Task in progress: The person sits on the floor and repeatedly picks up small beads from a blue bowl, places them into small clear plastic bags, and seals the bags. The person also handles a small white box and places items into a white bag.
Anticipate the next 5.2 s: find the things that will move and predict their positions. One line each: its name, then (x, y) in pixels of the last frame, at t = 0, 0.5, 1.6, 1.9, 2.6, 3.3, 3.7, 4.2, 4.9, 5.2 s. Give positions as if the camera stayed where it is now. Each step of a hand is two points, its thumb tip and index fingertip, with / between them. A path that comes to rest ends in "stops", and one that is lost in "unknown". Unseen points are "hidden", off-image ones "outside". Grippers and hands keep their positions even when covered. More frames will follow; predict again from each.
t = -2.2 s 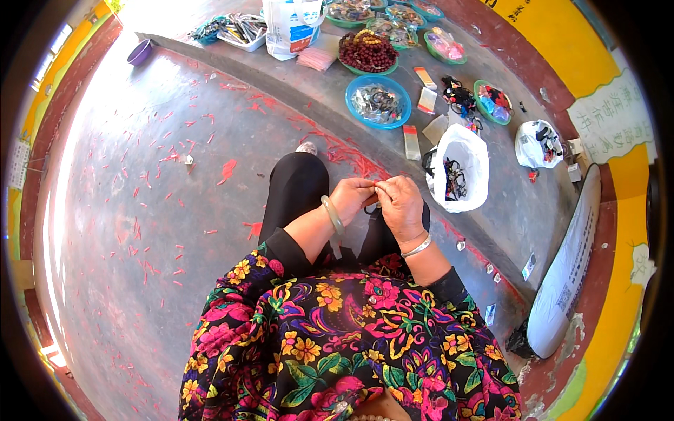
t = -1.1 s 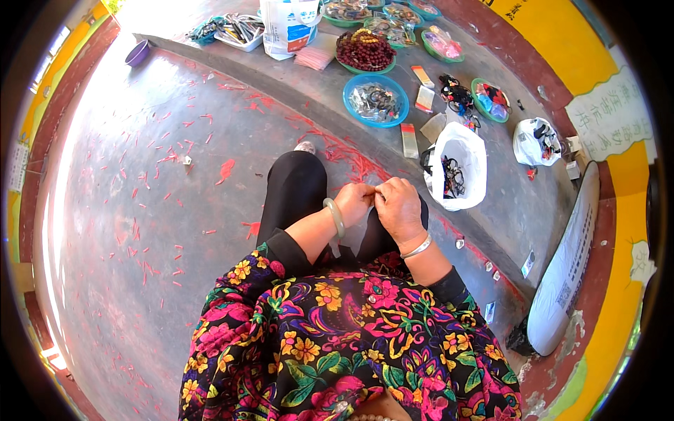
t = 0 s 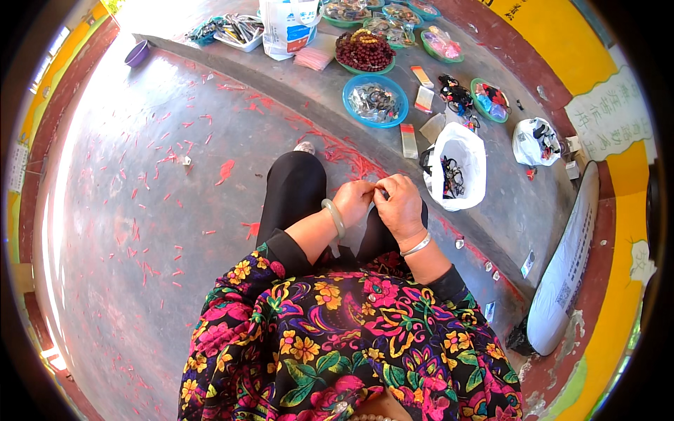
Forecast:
thin red peel-off strip: hidden (376, 185) (388, 155) (400, 155) hidden hidden hidden hidden hidden hidden
left hand: (373, 193)/(378, 188) (373, 192)/(378, 187) (373, 198)/(378, 201) (375, 199)/(378, 202) (373, 196)/(377, 200) (364, 175)/(372, 174) (369, 180)/(371, 180) (367, 183)/(374, 183) (366, 180)/(372, 182) (364, 175)/(369, 177)
right hand: (379, 190)/(381, 189) (381, 188)/(384, 189) (395, 153)/(394, 151) (392, 155)/(392, 152) (396, 156)/(391, 153) (381, 181)/(381, 177) (382, 183)/(380, 178) (386, 187)/(382, 180) (385, 188)/(379, 182) (386, 180)/(383, 171)

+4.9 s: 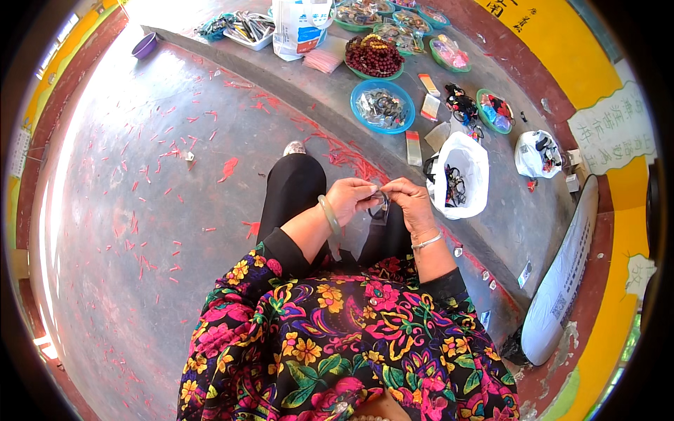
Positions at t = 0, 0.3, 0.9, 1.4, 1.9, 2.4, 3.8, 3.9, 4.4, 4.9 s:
left hand: (372, 185)/(378, 188) (370, 181)/(374, 182) (374, 183)/(378, 185) (377, 187)/(379, 188) (375, 187)/(377, 189) (374, 201)/(375, 200) (373, 201)/(376, 202) (375, 201)/(378, 203) (382, 202)/(385, 204) (379, 193)/(378, 189)
right hand: (390, 194)/(385, 188) (392, 186)/(389, 177) (388, 187)/(387, 186) (386, 189)/(383, 186) (387, 188)/(384, 188) (391, 207)/(389, 204) (410, 174)/(414, 175) (410, 168)/(416, 168) (411, 162)/(419, 163) (419, 165)/(421, 163)

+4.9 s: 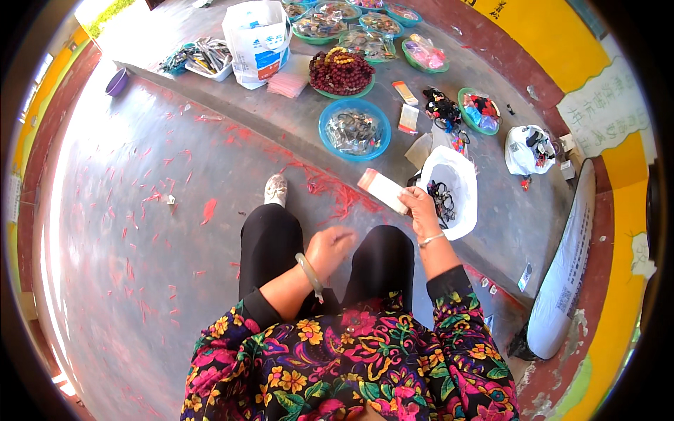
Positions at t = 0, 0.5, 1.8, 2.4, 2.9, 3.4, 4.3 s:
stack of clear bags with red edge: (384, 191) (369, 269) (352, 250) (347, 251) (349, 258) (334, 241) (337, 236)
single clear plastic bag with red strip: hidden hidden hidden (401, 223) (371, 264) (374, 271) (378, 281)
left hand: (353, 240)/(352, 232) (367, 263)/(368, 259) (355, 247)/(360, 243) (352, 248)/(359, 242) (355, 250)/(363, 243) (338, 233)/(344, 224) (346, 241)/(352, 231)
right hand: (398, 194)/(400, 190) (380, 250)/(377, 238) (384, 224)/(382, 222) (426, 212)/(421, 211) (376, 249)/(378, 250) (381, 238)/(377, 243) (356, 244)/(353, 246)

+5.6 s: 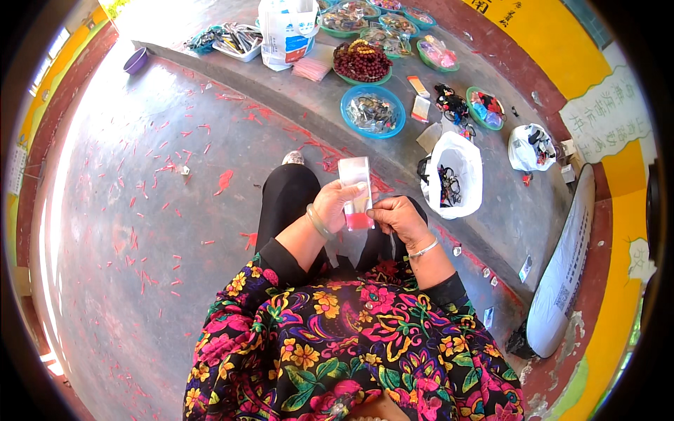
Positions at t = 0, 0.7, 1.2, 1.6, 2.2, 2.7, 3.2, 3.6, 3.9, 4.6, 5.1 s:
stack of clear bags with red edge: (356, 193) (357, 189) (354, 198) (359, 191) (357, 194) (367, 206) (376, 197) (372, 203) (368, 208) (401, 167) (404, 151)
single clear plastic bag with red strip: (394, 244) (392, 242) (392, 247) (392, 244) (393, 242) (394, 234) (398, 235) (395, 237) (393, 240) (405, 192) (412, 167)
left hand: (360, 186)/(368, 182) (367, 196)/(373, 191) (360, 188)/(364, 179) (366, 194)/(371, 190) (359, 182)/(366, 183) (371, 193)/(379, 196) (369, 195)/(376, 197) (369, 194)/(375, 199) (371, 195)/(377, 200) (363, 197)/(367, 200) (370, 194)/(375, 199)
right hand: (370, 212)/(368, 214) (371, 210)/(368, 211) (368, 216)/(368, 220) (372, 210)/(370, 212) (376, 207)/(375, 209) (383, 195)/(380, 196) (392, 189)/(393, 191) (388, 196)/(389, 199) (384, 201)/(384, 204) (413, 164)/(416, 169) (421, 145)/(412, 153)

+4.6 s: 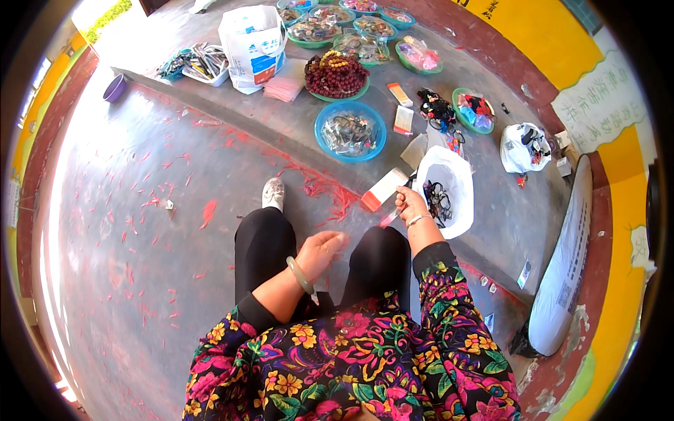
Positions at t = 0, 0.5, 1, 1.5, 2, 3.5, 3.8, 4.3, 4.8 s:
stack of clear bags with red edge: (384, 189) (387, 172) stops
single clear plastic bag with red strip: (391, 216) (396, 188) (357, 200) (350, 239) (352, 250) (350, 258) (358, 250) (360, 245) (358, 239)
left hand: (341, 237)/(346, 238) (347, 235)/(354, 238) (341, 226)/(345, 219) (342, 233)/(347, 233) (346, 241)/(350, 240) (348, 262)/(352, 257) (345, 247)/(344, 245) (346, 248)/(344, 249) (341, 242)/(335, 241)
right hand: (397, 185)/(401, 190) (405, 163)/(396, 173) (377, 212)/(379, 208) (364, 246)/(360, 234) (364, 252)/(362, 250) (360, 267)/(360, 263) (371, 248)/(369, 241) (374, 239)/(373, 231) (373, 238)/(372, 232)

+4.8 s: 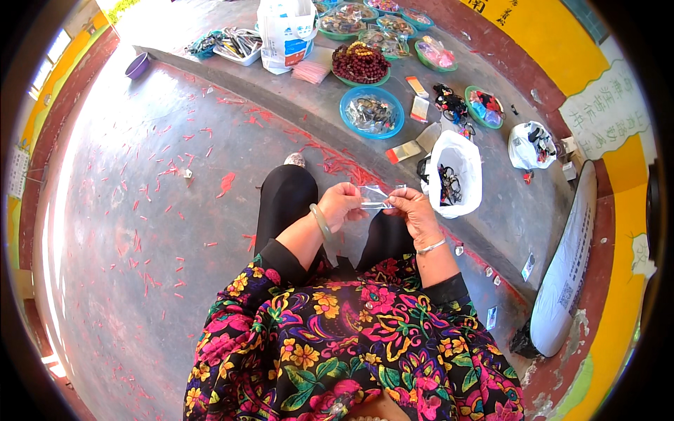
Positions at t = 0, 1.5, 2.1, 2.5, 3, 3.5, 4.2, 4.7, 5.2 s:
left hand: (364, 198)/(358, 197) (369, 203)/(365, 198) (368, 213)/(371, 210) (367, 217)/(373, 215) (369, 218)/(373, 213) (370, 218)/(373, 213) (373, 217)/(378, 209) (376, 215)/(383, 211) (367, 195)/(366, 188)
right hand: (393, 197)/(392, 192) (376, 214)/(379, 217) (382, 207)/(378, 205) (383, 209)/(378, 205) (378, 215)/(373, 215) (375, 216)/(371, 217) (375, 226)/(366, 225) (374, 228)/(364, 223) (390, 194)/(382, 196)

